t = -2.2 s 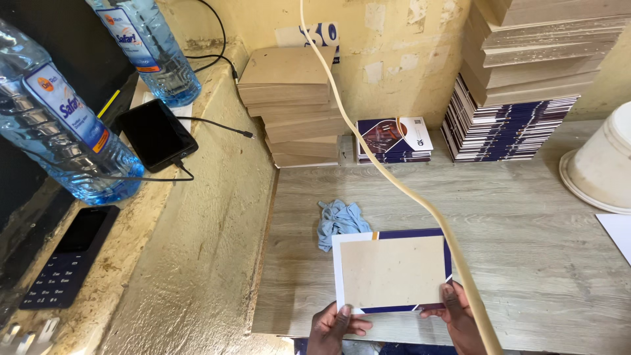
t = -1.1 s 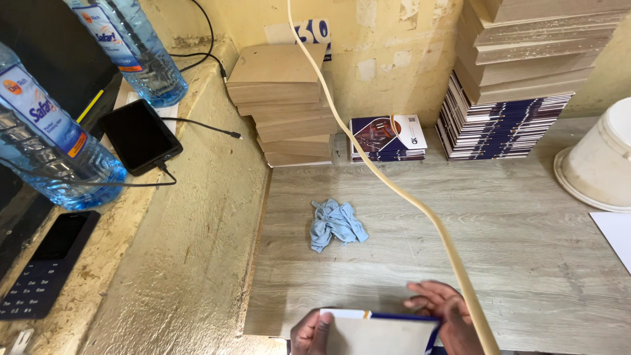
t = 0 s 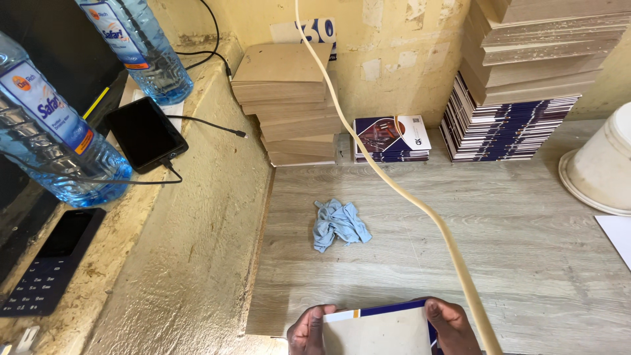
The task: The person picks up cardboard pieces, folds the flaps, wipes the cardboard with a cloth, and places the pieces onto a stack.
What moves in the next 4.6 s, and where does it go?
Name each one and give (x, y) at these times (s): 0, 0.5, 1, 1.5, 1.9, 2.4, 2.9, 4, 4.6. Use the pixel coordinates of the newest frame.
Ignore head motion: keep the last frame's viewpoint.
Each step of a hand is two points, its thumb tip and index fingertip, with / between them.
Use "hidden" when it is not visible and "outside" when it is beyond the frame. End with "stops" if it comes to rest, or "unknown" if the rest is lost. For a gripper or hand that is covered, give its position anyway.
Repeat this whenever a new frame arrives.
cardboard cover with navy and white border: (378, 333) (384, 333) (389, 336) (392, 315) (376, 282) (382, 262) (394, 136) stops
cardboard cover with white paper flaps: hidden hidden hidden hidden hidden hidden hidden (560, 255) (371, 330)
left hand: (320, 313)/(336, 315) (328, 318)/(346, 312) (334, 325)/(350, 316) (332, 323)/(345, 305) (322, 310)/(333, 312) (332, 304)/(353, 304) (342, 304)/(346, 293) (353, 302)/(359, 297) (344, 337)/(345, 313)
right hand: (431, 308)/(443, 330) (443, 304)/(438, 327) (447, 306)/(442, 301) (458, 294)/(448, 307) (436, 304)/(432, 312) (404, 293)/(376, 285) (408, 166)/(386, 147) (566, 292)/(562, 294) (426, 350)/(411, 327)

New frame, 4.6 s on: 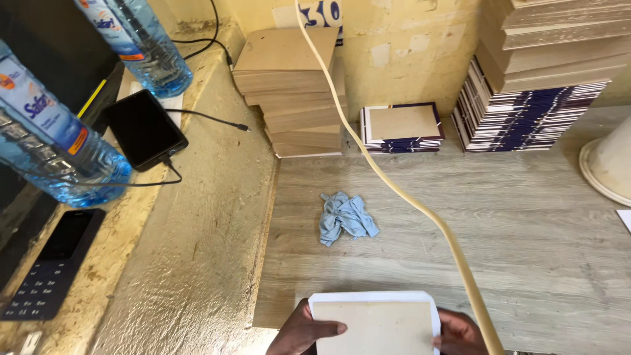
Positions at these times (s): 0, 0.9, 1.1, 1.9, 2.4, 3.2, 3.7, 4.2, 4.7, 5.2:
cardboard cover with white paper flaps: (375, 325) (397, 290) (393, 292) (396, 293) (396, 293) (397, 293) (394, 295) (392, 312) (414, 317) (390, 290)
light blue cloth: (346, 217) (346, 217) (346, 217) (346, 217) (346, 216) (403, 226) (323, 222) (332, 217) stops
left hand: (348, 334)/(348, 308) (359, 272)/(353, 255) (371, 280)/(371, 262) (382, 288)/(380, 266) (380, 285)/(380, 257) (381, 283)/(377, 258) (395, 294)/(384, 281) (393, 351)/(384, 334) (358, 313)/(363, 308) (346, 267)/(348, 256)
right hand: (431, 345)/(416, 322) (389, 278)/(404, 256) (378, 264)/(377, 259) (388, 288)/(390, 263) (367, 233)/(353, 225) (432, 265)/(436, 261) (334, 262)/(336, 260) (418, 282)/(422, 285) (432, 294)/(437, 296) (392, 274)/(404, 259)

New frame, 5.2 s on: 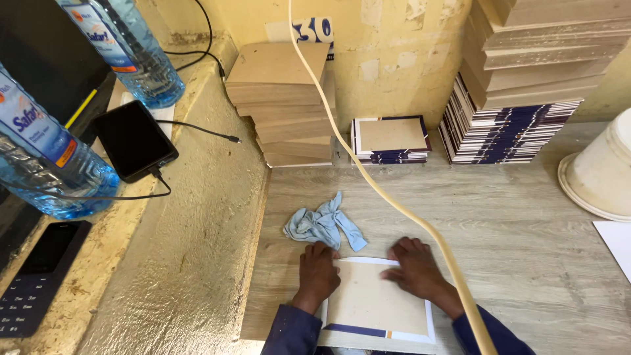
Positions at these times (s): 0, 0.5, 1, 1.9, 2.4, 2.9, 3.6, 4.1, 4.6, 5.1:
cardboard cover with white paper flaps: (379, 299) (377, 300) (376, 301) (377, 301) (378, 300) (378, 322) (382, 327) (380, 326) (389, 328) (386, 323)
light blue cloth: (323, 224) (323, 224) (323, 224) (354, 237) (341, 232) (322, 205) stops
left hand: (335, 276)/(338, 264) (366, 282)/(366, 261) (362, 293)/(365, 267) (364, 291)/(364, 271) (368, 294)/(364, 279) (385, 351)/(353, 328) (337, 294)/(343, 288) (337, 291)/(337, 286) (349, 300)/(351, 288) (344, 288)/(357, 284)
right hand: (381, 282)/(393, 268) (377, 291)/(373, 287) (373, 306)/(384, 280) (379, 279)/(378, 277) (362, 263)/(366, 264) (379, 287)/(378, 282) (401, 282)/(398, 278) (406, 282)/(402, 285) (416, 279)/(419, 288) (420, 280)/(421, 288)

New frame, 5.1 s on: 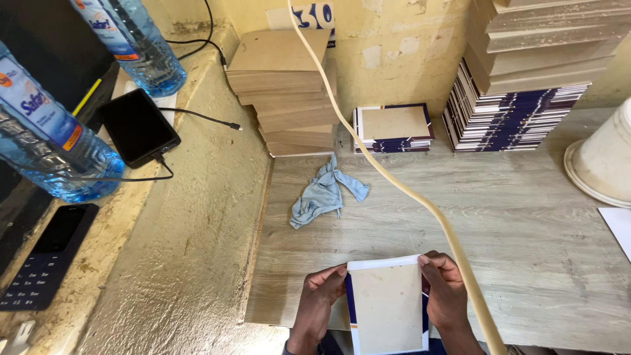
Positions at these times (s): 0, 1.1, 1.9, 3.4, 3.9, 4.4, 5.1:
cardboard cover with white paper flaps: (387, 307) (374, 294) (373, 294) (371, 296) (368, 292) (376, 326) (381, 317)
light blue cloth: (325, 193) (325, 193) (373, 222) (331, 216) (344, 207) stops
left hand: (345, 272)/(359, 269) (355, 267)/(354, 243) (366, 265)/(362, 250) (380, 314)/(379, 312) unknown
right hand: (422, 266)/(423, 273) (375, 265)/(383, 257) (385, 249)/(383, 252) (324, 244)/(342, 235) (337, 285)/(332, 270) (385, 281)/(381, 291) (403, 271)/(401, 266)

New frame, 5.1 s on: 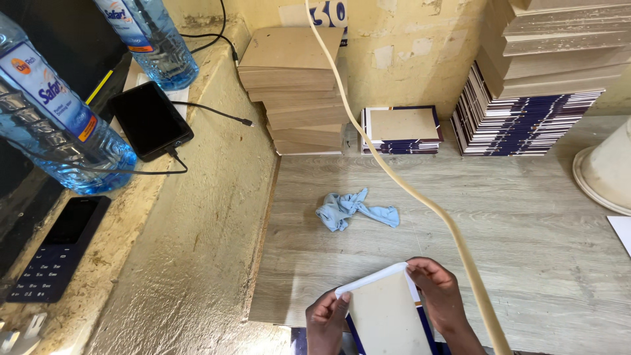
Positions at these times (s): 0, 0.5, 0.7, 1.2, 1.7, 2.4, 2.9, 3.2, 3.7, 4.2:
cardboard cover with white paper flaps: (387, 320) (384, 320) (384, 320) (391, 320) (389, 320) (390, 320) (385, 304) (381, 291) (383, 297) (382, 298)
left hand: (349, 299)/(354, 300) (345, 297)/(342, 291) (343, 294)/(341, 288) (353, 295)/(351, 286) (344, 287)/(349, 275) (354, 286)/(348, 306) (350, 254)/(359, 256) (355, 247)/(355, 246) (375, 279)/(368, 250) (374, 278)/(368, 255)
right hand: (410, 275)/(408, 269) (402, 277)/(400, 272) (408, 278)/(402, 271) (416, 274)/(413, 275) (422, 278)/(419, 284) (425, 280)/(422, 280) (413, 260)/(406, 258) (385, 266)/(393, 248) (387, 245)/(387, 244) (393, 260)/(397, 260)

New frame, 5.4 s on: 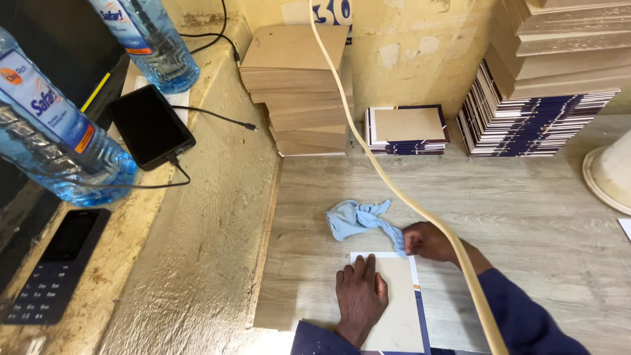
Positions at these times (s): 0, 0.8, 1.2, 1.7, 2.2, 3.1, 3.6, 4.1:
cardboard cover with white paper flaps: (388, 304) (388, 306) (387, 306) (388, 303) (388, 304) (391, 306) (399, 317) (403, 335)
light blue cloth: (362, 221) (360, 220) (348, 219) (353, 217) (359, 220) (354, 223) stops
left hand: (381, 283)/(373, 261) (382, 285)/(381, 270) (382, 285)/(381, 276) (383, 285)/(381, 270) (383, 285)/(381, 270) (383, 275)/(369, 255) (388, 285)/(379, 269) (382, 292)/(382, 310)
right hand: (406, 258)/(407, 258) (412, 255)/(412, 258) (360, 255)/(360, 259) (380, 255)/(377, 258) (408, 255)/(407, 259) (394, 277)/(375, 261) unknown

